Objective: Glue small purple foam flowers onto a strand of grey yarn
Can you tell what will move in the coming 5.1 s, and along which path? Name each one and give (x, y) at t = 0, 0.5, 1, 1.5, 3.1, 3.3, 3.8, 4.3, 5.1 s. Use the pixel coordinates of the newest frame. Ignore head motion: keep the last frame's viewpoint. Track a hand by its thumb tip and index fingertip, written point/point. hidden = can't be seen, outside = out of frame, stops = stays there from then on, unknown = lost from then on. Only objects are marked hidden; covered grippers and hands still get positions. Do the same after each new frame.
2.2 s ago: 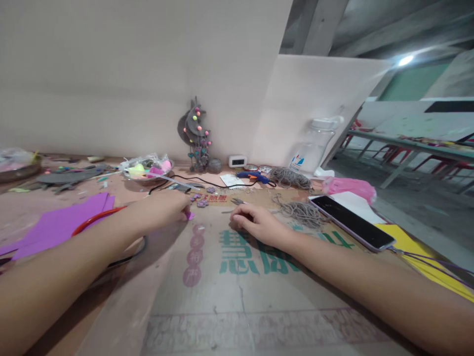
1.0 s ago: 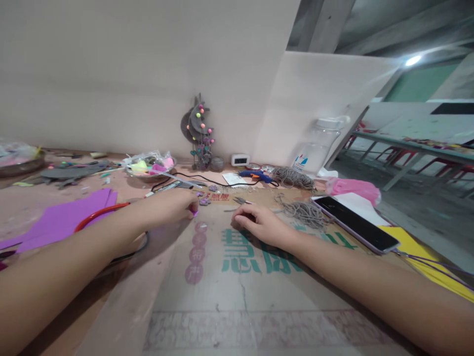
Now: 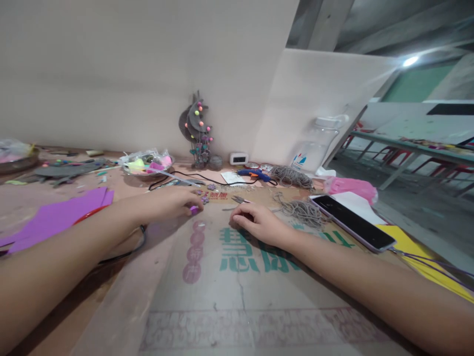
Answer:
small purple foam flower: (194, 209) (194, 210) (193, 209) (227, 224) stops
left hand: (191, 210)/(201, 214) (190, 210)/(196, 210) (191, 209)/(194, 209) (230, 215)/(231, 224) (205, 197)/(203, 201) (205, 193)/(197, 203) (204, 201)/(201, 203) unknown
right hand: (235, 217)/(232, 223) (235, 217)/(233, 223) (234, 217)/(232, 224) (239, 206)/(237, 213) (234, 218)/(229, 221) stops

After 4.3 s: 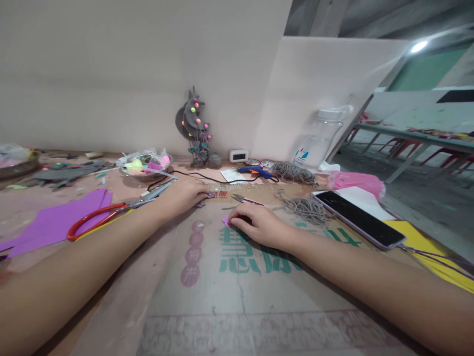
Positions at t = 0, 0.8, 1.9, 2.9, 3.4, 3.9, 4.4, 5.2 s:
small purple foam flower: (226, 221) (227, 222) (228, 220) (229, 220) (229, 219) (229, 218) (233, 215) (226, 198)
right hand: (232, 219)/(228, 223) (232, 220)/(229, 225) (234, 220)/(229, 225) (240, 207)/(234, 209) (240, 209)/(233, 212) (239, 210)/(232, 212) (237, 213)/(236, 217) (241, 208)/(238, 198)

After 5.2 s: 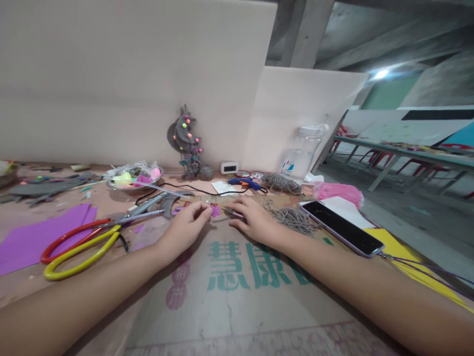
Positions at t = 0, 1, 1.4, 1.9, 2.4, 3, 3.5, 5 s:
small purple foam flower: (215, 211) (225, 223) (225, 227) (224, 224) (222, 219) stops
blue hot glue gun: (245, 183) (245, 183) (245, 183) (245, 183) (245, 183) (245, 183) (243, 181) (241, 198)
left hand: (212, 208)/(212, 218) (223, 226)/(222, 232) (223, 222)/(220, 234) (221, 220)/(222, 230) (219, 219)/(218, 226) (218, 217)/(219, 226) (218, 219)/(220, 227) (219, 221)/(218, 226)
right hand: (231, 221)/(227, 210) (230, 222)/(228, 223) (233, 225)/(229, 228) (229, 222)/(229, 225) (234, 211)/(231, 215) (250, 198)/(246, 193) (248, 178)/(252, 182) (225, 211)/(227, 209)

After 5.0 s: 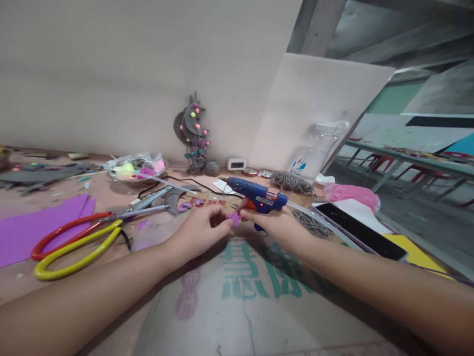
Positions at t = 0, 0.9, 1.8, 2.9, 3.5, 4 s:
small purple foam flower: (235, 218) (235, 217) (226, 208) stops
blue hot glue gun: (258, 196) (280, 203) hidden (267, 218) stops
left hand: (233, 221)/(230, 226) (232, 217)/(232, 219) (225, 208)/(223, 214) stops
right hand: (240, 210)/(242, 207) (263, 208)/(257, 215) unknown

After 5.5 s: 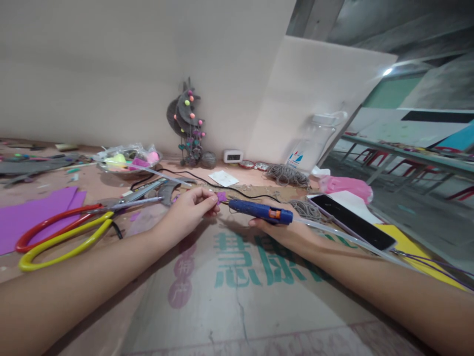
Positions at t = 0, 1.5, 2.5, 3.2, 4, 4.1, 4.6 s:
blue hot glue gun: (260, 211) (261, 208) (262, 208) (293, 167) (242, 166) stops
right hand: (249, 220)/(250, 217) (250, 215)/(254, 214) (251, 215)/(254, 214) (278, 173)/(267, 184) (246, 177)/(250, 176) (252, 180)/(254, 175) (238, 224)/(238, 225)

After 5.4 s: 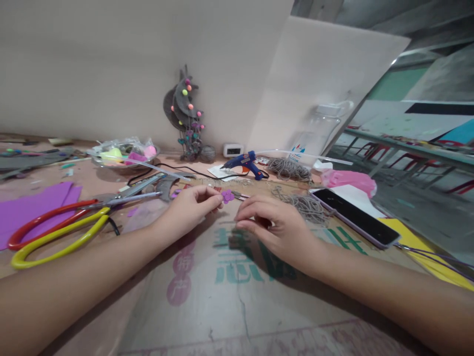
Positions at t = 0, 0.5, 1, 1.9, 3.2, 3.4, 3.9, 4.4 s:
small purple foam flower: (227, 196) (229, 195) (234, 199) (232, 200) (232, 204) (235, 209) (236, 213) (235, 217)
short strand of grey yarn: (237, 223) (238, 204) (240, 207) (238, 213) (241, 210) (242, 215) (242, 218) (240, 223)
left hand: (224, 198)/(222, 205) (227, 199)/(225, 203) (233, 203)/(229, 210) (230, 203)/(228, 213) (230, 207)/(227, 216) (232, 211)/(231, 220) (234, 213)/(233, 224) (234, 218)/(232, 228)
right hand: (239, 222)/(236, 225) (238, 207)/(237, 214) (236, 205)/(235, 210) (235, 210)/(234, 215) (246, 204)/(238, 205) (245, 206)/(241, 208) (244, 207)/(241, 207) (241, 210)/(241, 211)

